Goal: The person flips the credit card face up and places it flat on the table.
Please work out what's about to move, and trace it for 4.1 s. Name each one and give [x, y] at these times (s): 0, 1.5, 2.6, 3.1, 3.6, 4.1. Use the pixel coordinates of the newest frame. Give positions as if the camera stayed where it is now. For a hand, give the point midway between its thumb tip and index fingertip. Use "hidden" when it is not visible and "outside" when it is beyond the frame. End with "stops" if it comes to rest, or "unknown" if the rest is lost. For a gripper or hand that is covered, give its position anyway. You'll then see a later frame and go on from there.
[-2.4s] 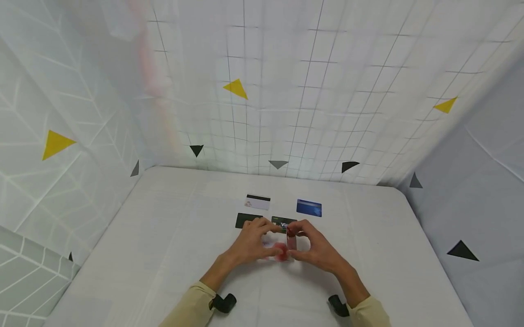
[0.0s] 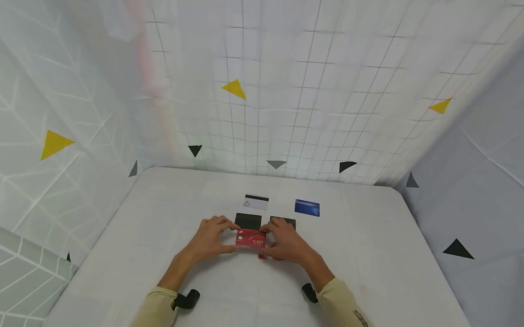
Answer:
left hand: [245, 240] [235, 243] [251, 223] [244, 220] stops
right hand: [265, 242] [255, 247] [272, 229] [263, 224] stops

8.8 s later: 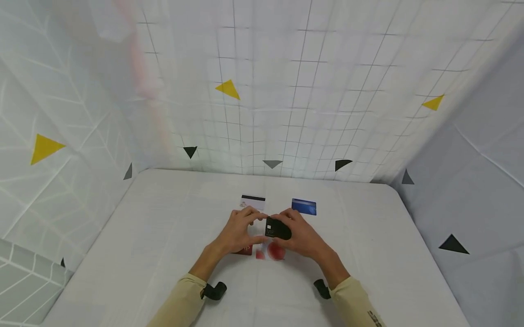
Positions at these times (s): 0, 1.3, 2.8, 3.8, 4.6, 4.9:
plain dark green chip card: [278, 228] [272, 229] [251, 223] stops
left hand: [273, 229] [266, 228] [245, 223] stops
right hand: [277, 230] [283, 233] [267, 226] stops

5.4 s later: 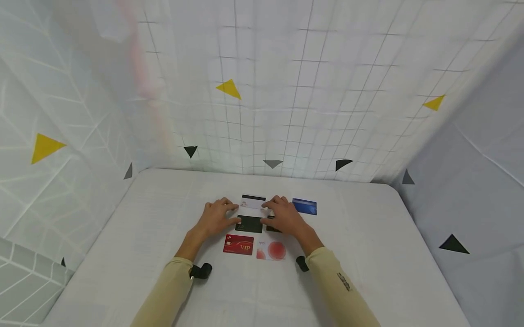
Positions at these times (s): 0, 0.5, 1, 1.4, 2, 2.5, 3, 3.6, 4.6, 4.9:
pale pink card with black stripe: [253, 203] [253, 203] [255, 203] [254, 203] [255, 204] [260, 210] [265, 222] [269, 226] stops
left hand: [245, 213] [248, 200] [250, 200] [250, 201] [251, 202] [256, 208] [260, 220] [262, 226] [269, 230] [272, 231]
right hand: [266, 215] [268, 204] [268, 204] [268, 204] [269, 204] [274, 211] [280, 225] [283, 229] [278, 223] [276, 223]

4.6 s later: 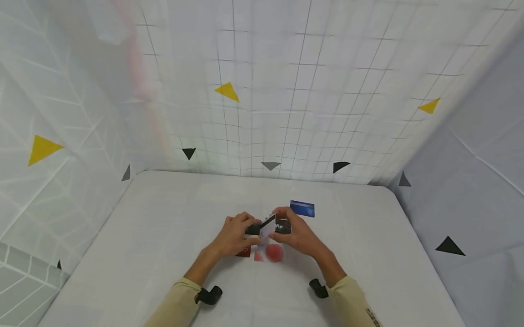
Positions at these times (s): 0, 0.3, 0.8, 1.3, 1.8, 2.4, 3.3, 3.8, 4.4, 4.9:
pale pink card with black stripe: [267, 226] [267, 225] [267, 225] [270, 226] [273, 229] [271, 231] [284, 236] [299, 247] [302, 253] [302, 253]
left hand: [267, 232] [269, 233] [271, 233] [268, 229] [269, 230] [269, 232] [277, 237] [292, 246] [296, 251] [296, 251]
right hand: [276, 225] [273, 225] [272, 225] [270, 226] [272, 231] [272, 234] [293, 239] [310, 250] [314, 256] [314, 256]

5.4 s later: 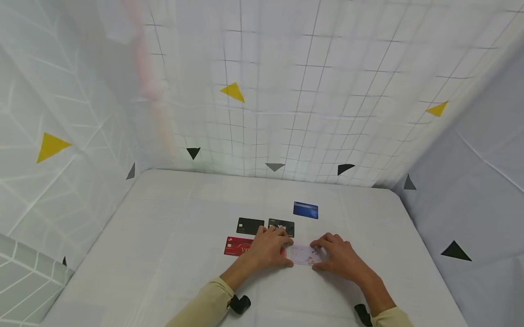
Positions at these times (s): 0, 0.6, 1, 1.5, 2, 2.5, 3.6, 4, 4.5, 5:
blue card: [305, 210] [305, 210] [305, 210] [307, 209] [307, 211] [307, 212] [307, 213] [302, 217] [286, 236] [280, 249]
left hand: [299, 253] [299, 231] [296, 207] [302, 207] [302, 208] [303, 209] [303, 210] [298, 215] [281, 235] [274, 248]
right hand: [317, 258] [318, 232] [320, 210] [319, 212] [321, 214] [321, 213] [319, 215] [314, 219] [299, 238] [293, 251]

